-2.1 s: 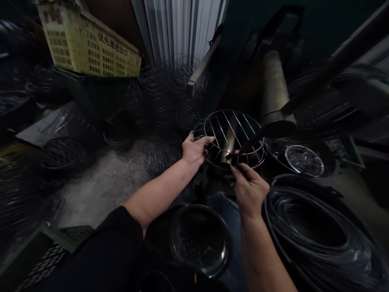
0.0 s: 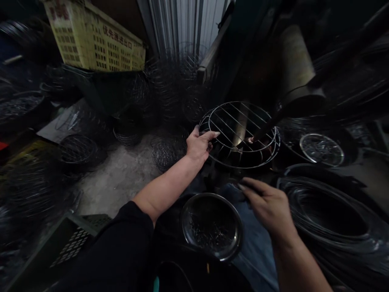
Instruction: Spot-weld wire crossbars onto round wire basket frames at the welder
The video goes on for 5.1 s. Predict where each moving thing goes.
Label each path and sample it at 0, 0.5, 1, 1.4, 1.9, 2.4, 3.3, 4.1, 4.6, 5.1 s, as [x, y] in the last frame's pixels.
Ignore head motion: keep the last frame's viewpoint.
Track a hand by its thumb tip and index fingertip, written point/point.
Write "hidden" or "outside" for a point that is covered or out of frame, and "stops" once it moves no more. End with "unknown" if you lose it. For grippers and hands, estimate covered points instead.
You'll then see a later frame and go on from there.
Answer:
round wire basket frame: [239, 135] [241, 132] [244, 127] [244, 127] [243, 130] [244, 131] [243, 137] [245, 141] [266, 141] [275, 152]
left hand: [219, 133]/[201, 123] [220, 131]/[207, 121] [222, 126]/[212, 117] [222, 123]/[211, 115] [223, 123]/[206, 116] [224, 123]/[207, 117] [210, 113]/[213, 122] unknown
right hand: [239, 185]/[237, 181] [247, 154]/[247, 154] [247, 153]/[249, 154] [247, 147]/[248, 148] [244, 151]/[248, 152] [243, 152]/[247, 153] [248, 158]/[254, 158] [245, 165]/[248, 161] [254, 167]/[248, 156] [246, 183]/[241, 169]

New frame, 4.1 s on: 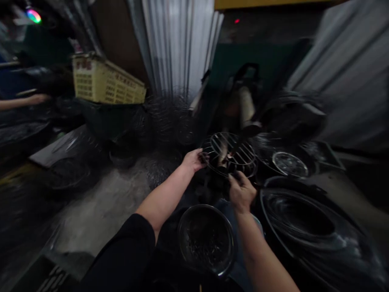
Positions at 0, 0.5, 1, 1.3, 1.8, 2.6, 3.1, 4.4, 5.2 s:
round wire basket frame: [229, 157] [243, 156] [250, 164] [227, 159] [231, 163] [234, 168] [233, 168] [229, 168] [230, 171]
right hand: [231, 175]/[234, 173] [238, 176]/[233, 168] [233, 189]/[229, 179] [231, 224]/[224, 214] [243, 226]/[241, 218] [268, 166]/[265, 163] [254, 169]/[253, 167] [252, 169]/[252, 165] [251, 181]/[253, 177]

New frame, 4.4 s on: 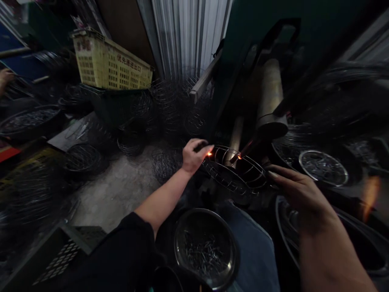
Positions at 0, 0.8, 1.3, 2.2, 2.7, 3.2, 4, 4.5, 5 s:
left hand: [216, 151]/[212, 150] [233, 185]/[226, 163] [233, 185]/[226, 162] [233, 182]/[219, 159] [233, 180]/[223, 166] [229, 173]/[221, 165] [224, 170]/[219, 168] [221, 168]/[220, 171] [217, 168]/[216, 174]
right hand: [266, 175]/[266, 169] [262, 190]/[266, 183] [262, 185]/[268, 180] [258, 179]/[261, 174] [261, 180]/[261, 174] [253, 165]/[256, 162] [257, 177]/[261, 172] [260, 179]/[263, 173] [264, 179]/[265, 172]

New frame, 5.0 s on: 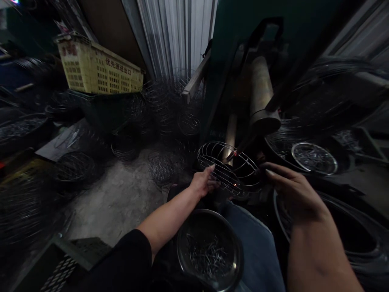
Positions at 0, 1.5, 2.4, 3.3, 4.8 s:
left hand: [215, 167]/[214, 173] [229, 182]/[224, 162] [232, 180]/[219, 161] [227, 174]/[220, 169] [226, 170]/[218, 170]
right hand: [261, 175]/[261, 168] [249, 166]/[253, 164] [246, 161]/[249, 157] [254, 175]/[258, 168] [250, 167]/[254, 162]

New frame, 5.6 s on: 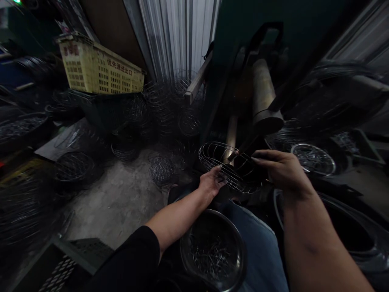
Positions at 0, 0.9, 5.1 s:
left hand: [222, 164]/[219, 171] [222, 169]/[222, 175] [154, 193]/[149, 189]
right hand: [248, 159]/[253, 154] [249, 164]/[254, 159] outside

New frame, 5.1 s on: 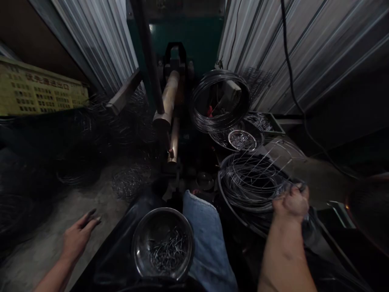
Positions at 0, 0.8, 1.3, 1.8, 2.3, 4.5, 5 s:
round wire basket frame: [272, 169] [159, 186] [156, 195] [153, 172] [162, 170] [165, 166] [164, 167]
left hand: [99, 215]/[96, 212] [124, 202]/[126, 180] [123, 201]/[126, 182] [130, 184]/[129, 165] [140, 181]/[139, 165] [146, 174]/[140, 164] [143, 172]/[140, 165]
right hand: [291, 180]/[292, 173] [178, 191]/[186, 183] [176, 198]/[186, 190] [170, 171]/[177, 168] [176, 171]/[183, 166] [160, 236]/[159, 233] [155, 249]/[151, 250]

